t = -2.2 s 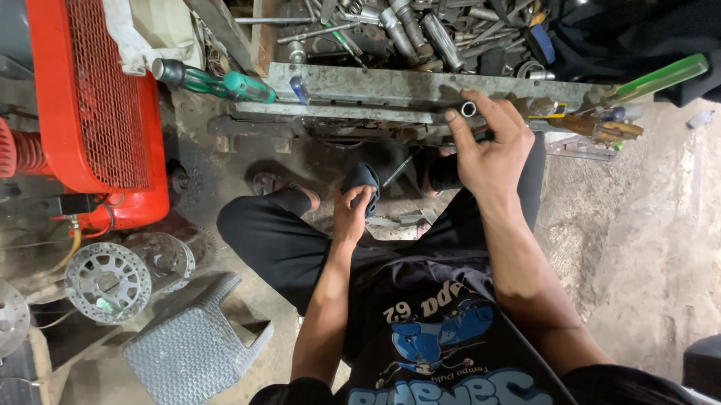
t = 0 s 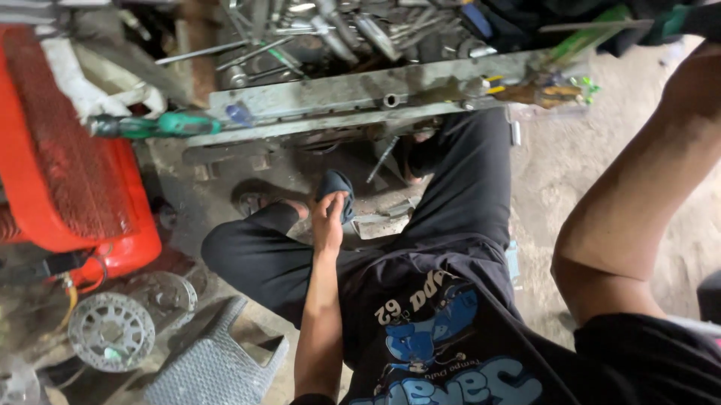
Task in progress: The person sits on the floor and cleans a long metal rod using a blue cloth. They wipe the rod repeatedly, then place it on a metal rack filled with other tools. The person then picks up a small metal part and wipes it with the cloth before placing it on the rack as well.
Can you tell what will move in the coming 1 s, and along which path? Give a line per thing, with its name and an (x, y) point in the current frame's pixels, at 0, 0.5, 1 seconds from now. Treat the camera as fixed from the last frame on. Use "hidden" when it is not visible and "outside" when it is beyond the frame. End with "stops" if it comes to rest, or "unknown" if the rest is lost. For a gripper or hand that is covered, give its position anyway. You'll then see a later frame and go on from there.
dark green-handled screwdriver: hidden (655, 82) (622, 69)

